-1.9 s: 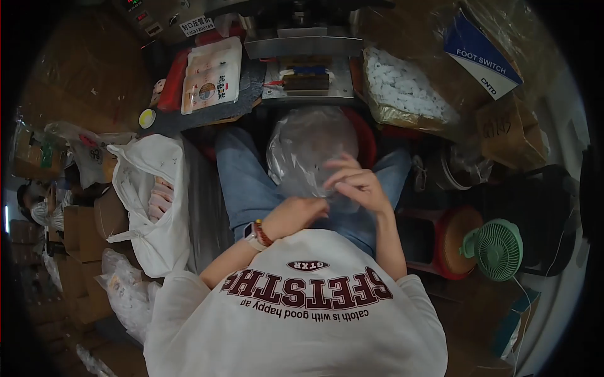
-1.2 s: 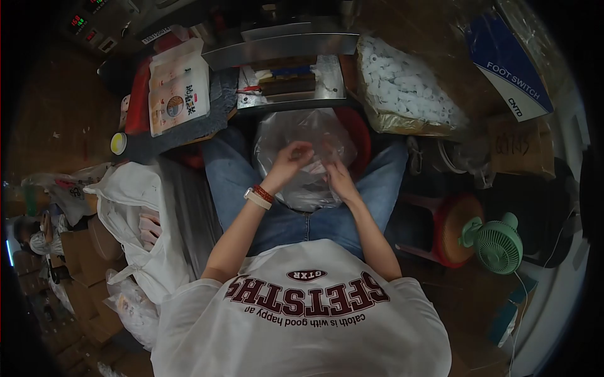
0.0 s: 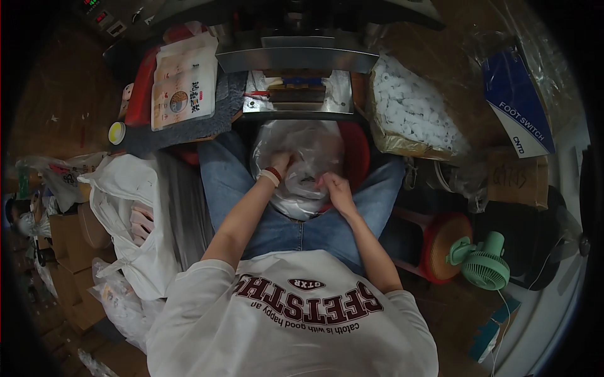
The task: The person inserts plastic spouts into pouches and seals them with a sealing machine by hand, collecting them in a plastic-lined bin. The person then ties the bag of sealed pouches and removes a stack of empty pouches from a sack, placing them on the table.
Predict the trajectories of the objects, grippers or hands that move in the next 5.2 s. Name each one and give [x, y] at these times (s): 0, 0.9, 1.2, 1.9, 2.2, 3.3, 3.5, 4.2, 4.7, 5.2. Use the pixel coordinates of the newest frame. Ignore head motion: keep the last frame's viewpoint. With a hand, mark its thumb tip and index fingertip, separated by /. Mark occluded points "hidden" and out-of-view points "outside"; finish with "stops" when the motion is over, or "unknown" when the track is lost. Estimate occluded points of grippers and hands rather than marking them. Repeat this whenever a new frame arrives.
clear plastic liner bag: [300, 168] [297, 170] [298, 171] [299, 171] [302, 163] [292, 161] [296, 154] [303, 164] [303, 164] [290, 162]
red plastic bin: [330, 162] [330, 162] [330, 162] [330, 162] [330, 162] [330, 162] [330, 162] [318, 161] [313, 161] [313, 163]
left hand: [291, 152]/[294, 153] [328, 154]/[336, 156] [323, 160]/[331, 161] [310, 146]/[304, 151] [332, 185]/[339, 194] [144, 357]/[151, 366] [193, 315]/[189, 321] [252, 149]/[256, 153] [243, 142]/[244, 145] [259, 165]/[260, 159]
right hand: [321, 182]/[319, 183] [328, 161]/[325, 156] [330, 171]/[328, 164] [298, 232]/[295, 231] [354, 174]/[350, 171] [270, 174]/[262, 171] [288, 166]/[282, 162] [361, 154]/[369, 149] [359, 151]/[368, 145] [290, 196]/[272, 187]

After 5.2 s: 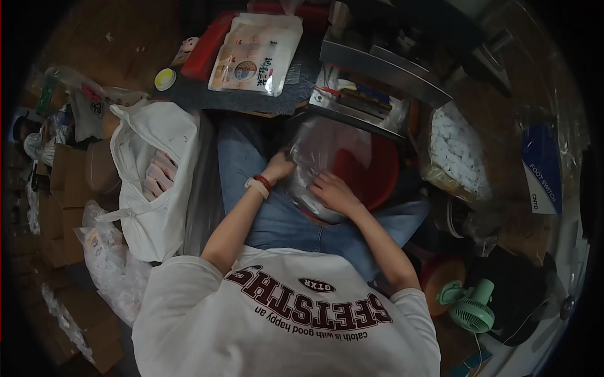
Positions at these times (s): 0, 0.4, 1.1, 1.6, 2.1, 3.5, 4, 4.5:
clear plastic liner bag: [326, 165] [335, 170] [344, 169] [339, 165] stops
stack of printed pouches: [255, 55] [255, 55] [255, 55] [251, 54] [262, 32] [258, 43] stops
stack of printed pouches: hidden hidden hidden [157, 174] [168, 167] [251, 209] [254, 263] [280, 218]
left hand: [298, 158]/[299, 153] [301, 144]/[297, 125] [320, 166]/[314, 156] [151, 172]/[151, 164] [166, 166]/[169, 161] [222, 208]/[221, 184] [224, 262]/[221, 260] [253, 222]/[257, 204]
right hand: [320, 197]/[306, 183] [379, 204]/[379, 200] [387, 158]/[382, 152] [256, 99]/[266, 97] [258, 55]/[264, 52] [291, 200]/[269, 209] [506, 263]/[499, 257] [545, 224]/[540, 227]

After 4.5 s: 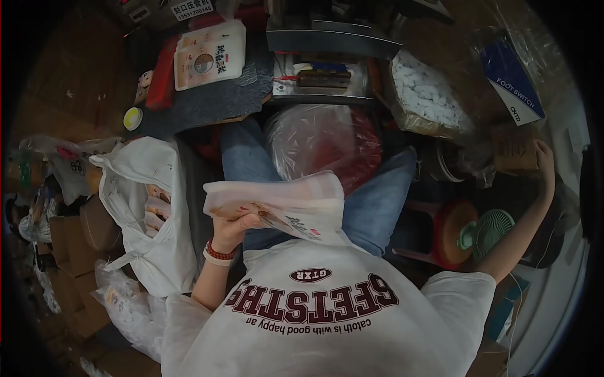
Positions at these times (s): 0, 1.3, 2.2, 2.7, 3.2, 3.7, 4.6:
stack of printed pouches: [278, 207] [281, 216] [262, 196] [245, 206] [239, 224] [231, 237] [228, 249]
left hand: [253, 219]/[253, 202] [264, 209]/[272, 185] [249, 209]/[259, 179] [239, 205]/[270, 193] [249, 199]/[284, 202] [249, 194]/[277, 200] [232, 191]/[257, 191]
right hand: [535, 138]/[532, 142] [281, 208]/[272, 197] [320, 146]/[293, 150] [280, 174]/[271, 171] [282, 186]/[270, 169] [266, 225]/[269, 186] [259, 240]/[274, 202]

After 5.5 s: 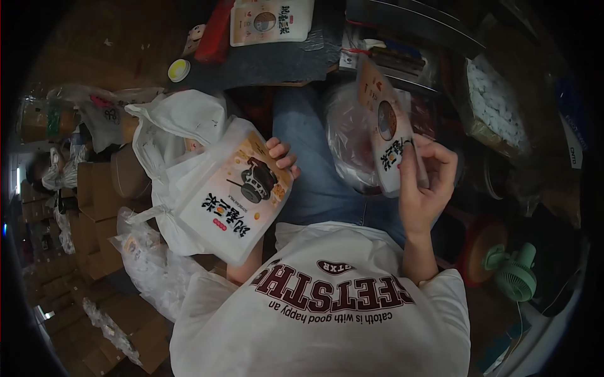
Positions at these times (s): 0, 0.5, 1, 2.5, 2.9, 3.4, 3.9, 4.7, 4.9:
stack of printed pouches: [236, 190] [298, 178] [290, 208] [261, 36] [261, 33] [256, 26] [259, 24] [263, 7] outside
left hand: [242, 149]/[269, 144] [280, 159]/[288, 132] [255, 187]/[260, 153] [252, 42]/[216, 6] [244, 47]/[242, 12] [244, 60]/[242, 12] [241, 48]/[237, 24] [248, 29]/[242, 9] [253, 13]/outside
right hand: [401, 152]/[415, 150] [319, 195]/[318, 167] [316, 178]/[305, 163] [282, 26]/[269, 11] [295, 48]/[263, 4] [293, 42]/[270, 9] [283, 42]/[270, 20] [248, 2]/outside [251, 26]/[245, 9]

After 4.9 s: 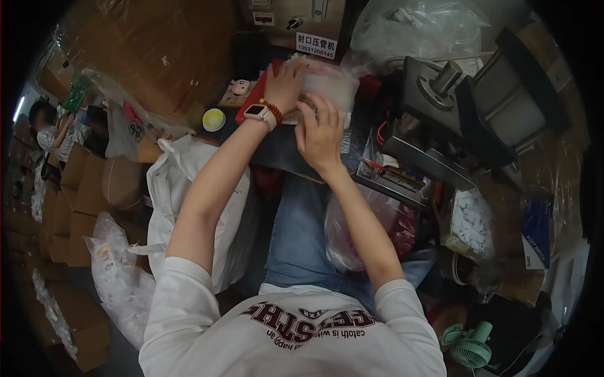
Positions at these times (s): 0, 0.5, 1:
stack of printed pouches: [321, 92] [309, 109] [309, 109]
left hand: [300, 95]/[302, 65] [201, 192]/[196, 200] [213, 195]/[209, 205]
right hand: [303, 119]/[305, 102] [310, 155]/[308, 151] [309, 160]/[308, 155]

